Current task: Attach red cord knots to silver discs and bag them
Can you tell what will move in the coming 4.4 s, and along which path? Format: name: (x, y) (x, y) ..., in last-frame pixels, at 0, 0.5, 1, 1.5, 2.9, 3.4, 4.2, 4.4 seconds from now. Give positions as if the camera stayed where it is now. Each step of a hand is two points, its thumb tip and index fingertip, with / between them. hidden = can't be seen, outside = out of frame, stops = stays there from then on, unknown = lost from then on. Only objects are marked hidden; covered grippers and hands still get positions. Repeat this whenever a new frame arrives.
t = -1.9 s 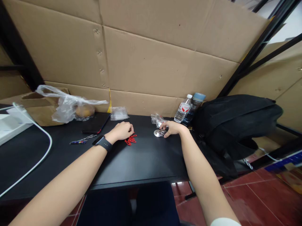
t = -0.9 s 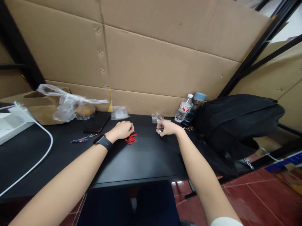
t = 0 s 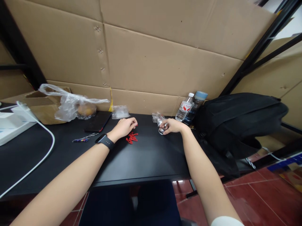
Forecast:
silver disc: (163, 128) (160, 123) (147, 123) (146, 123) (143, 123) (143, 125) (143, 128) (144, 129)
red cord knot: hidden (138, 122) (141, 121) (142, 122) (141, 121) (144, 124) stops
left hand: (137, 124)/(137, 125) (139, 122)/(139, 123) (143, 122)/(143, 122) (143, 123)/(143, 123) (141, 122)/(142, 122) (143, 124)/(143, 124) (143, 127)/(144, 126) (144, 127)/(144, 127)
right hand: (164, 135)/(160, 128) (159, 128)/(156, 119) (143, 129)/(144, 119) (143, 128)/(144, 118) (143, 123)/(143, 123) (143, 124)/(144, 126) stops

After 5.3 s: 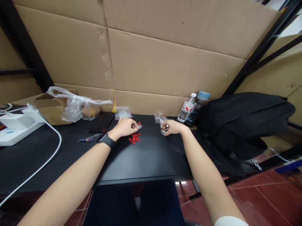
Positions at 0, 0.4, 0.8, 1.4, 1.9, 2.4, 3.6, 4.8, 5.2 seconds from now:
silver disc: (165, 129) (165, 126) (166, 125) (152, 122) (148, 122) (144, 122) (142, 132) stops
red cord knot: hidden hidden (139, 129) (145, 124) (143, 122) (144, 120) (142, 130) stops
left hand: (137, 129)/(136, 130) (139, 134)/(139, 135) (141, 130)/(140, 132) (146, 125)/(146, 126) (143, 123)/(144, 123) (144, 123)/(144, 123) (131, 126)/(135, 123) (133, 129)/(135, 125) (133, 129)/(135, 125)
right hand: (166, 136)/(162, 130) (167, 133)/(163, 128) (167, 133)/(164, 127) (150, 129)/(149, 119) (145, 129)/(148, 122) (147, 122)/(146, 124) (153, 132)/(151, 131) (151, 134)/(149, 132) unknown

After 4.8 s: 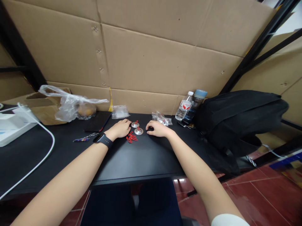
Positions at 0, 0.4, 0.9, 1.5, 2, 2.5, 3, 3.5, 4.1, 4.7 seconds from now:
red cord knot: (139, 129) (139, 129) (139, 129) (139, 129) (139, 129) (139, 129) (139, 129) (139, 129) (142, 131) (146, 129)
small clear plastic bag: hidden hidden hidden hidden hidden hidden hidden (123, 109) (138, 116) (138, 116)
left hand: (130, 128)/(132, 124) (130, 128)/(132, 124) (130, 128)/(132, 123) (130, 128)/(132, 123) (130, 128)/(132, 124) (130, 128)/(132, 124) (130, 127)/(132, 122) (127, 122)/(129, 113) (133, 126)/(139, 126) (131, 122)/(130, 124)

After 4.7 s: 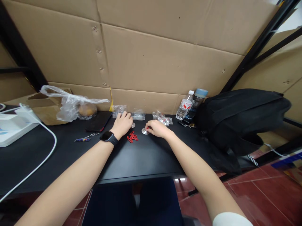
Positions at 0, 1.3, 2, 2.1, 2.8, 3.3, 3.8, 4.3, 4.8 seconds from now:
silver disc: (145, 131) (148, 122) (151, 126) (151, 127) (148, 129) (148, 129) (147, 127) stops
small clear plastic bag: (138, 116) (138, 116) (141, 125) (143, 126) (141, 124) (140, 123) (141, 123) (143, 125) (146, 126)
left hand: (131, 122)/(131, 123) (135, 124)/(135, 117) (133, 122)/(135, 120) (137, 125)/(140, 126) (139, 126)/(141, 116) (135, 131)/(144, 131) (141, 135)/(147, 133) (139, 135)/(146, 137) (141, 128)/(141, 127)
right hand: (147, 130)/(146, 131) (148, 125)/(145, 117) (153, 131)/(146, 125) (153, 131)/(148, 124) (147, 134)/(146, 130) (147, 134)/(147, 129) (152, 128)/(147, 127) (146, 125)/(147, 121) (151, 127)/(148, 124)

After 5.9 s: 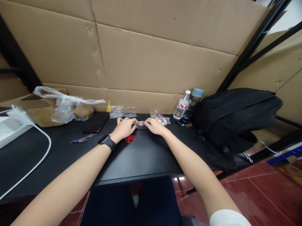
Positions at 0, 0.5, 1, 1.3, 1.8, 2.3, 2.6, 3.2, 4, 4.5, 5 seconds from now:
silver disc: (141, 125) (145, 119) (161, 120) (159, 121) hidden hidden hidden hidden hidden hidden hidden
silver disc: hidden hidden (160, 129) (160, 129) (160, 127) (157, 124) (155, 124) (145, 121) (142, 121) (142, 120) (140, 122)
red cord knot: (143, 124) (147, 118) (162, 120) hidden hidden hidden hidden hidden hidden hidden hidden
red cord knot: hidden hidden hidden hidden hidden hidden (130, 131) (139, 124) (139, 120) stops
small clear plastic bag: (140, 125) (144, 120) (160, 120) (159, 120) hidden hidden hidden hidden hidden hidden hidden
left hand: (136, 126)/(138, 125) (136, 122)/(137, 119) (128, 124)/(130, 125) (130, 126)/(127, 129) (130, 132)/(130, 135) (131, 128)/(132, 130) (128, 132)/(129, 133) (138, 124)/(139, 123) (138, 121)/(139, 121) (137, 121)/(138, 120) (138, 120)/(140, 120)
right hand: (145, 123)/(144, 126) (149, 120)/(149, 116) (165, 117)/(165, 117) (161, 122)/(160, 120) (162, 133)/(158, 127) (158, 129)/(153, 121) (155, 129)/(150, 121) (142, 128)/(141, 117) (139, 127)/(139, 117) (139, 124)/(140, 118) (142, 123)/(143, 126)

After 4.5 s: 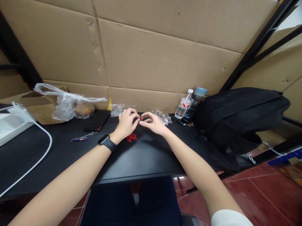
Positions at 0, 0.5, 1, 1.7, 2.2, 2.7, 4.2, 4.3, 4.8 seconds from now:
silver disc: (143, 119) (141, 121) (143, 126) stops
silver disc: hidden hidden hidden (161, 127) (161, 125) (145, 119) (141, 122) (140, 123) (139, 125)
red cord knot: (141, 118) (142, 119) (142, 124) (142, 126) (142, 126) hidden hidden hidden hidden
red cord knot: hidden hidden hidden hidden (136, 126) (139, 119) (143, 120) (142, 122) (139, 123)
left hand: (138, 119)/(139, 119) (140, 119)/(142, 118) (143, 127)/(143, 124) (133, 134)/(133, 135) (137, 126)/(136, 127) (140, 120)/(140, 121) (143, 123)/(143, 121) (143, 124)/(143, 123) (138, 122)/(138, 125)
right hand: (141, 123)/(141, 117) (143, 122)/(144, 125) (145, 122)/(145, 125) (161, 133)/(158, 126) (162, 132)/(159, 126) (141, 125)/(142, 116) (143, 121)/(143, 123) (143, 120)/(143, 123) (143, 127)/(142, 127)

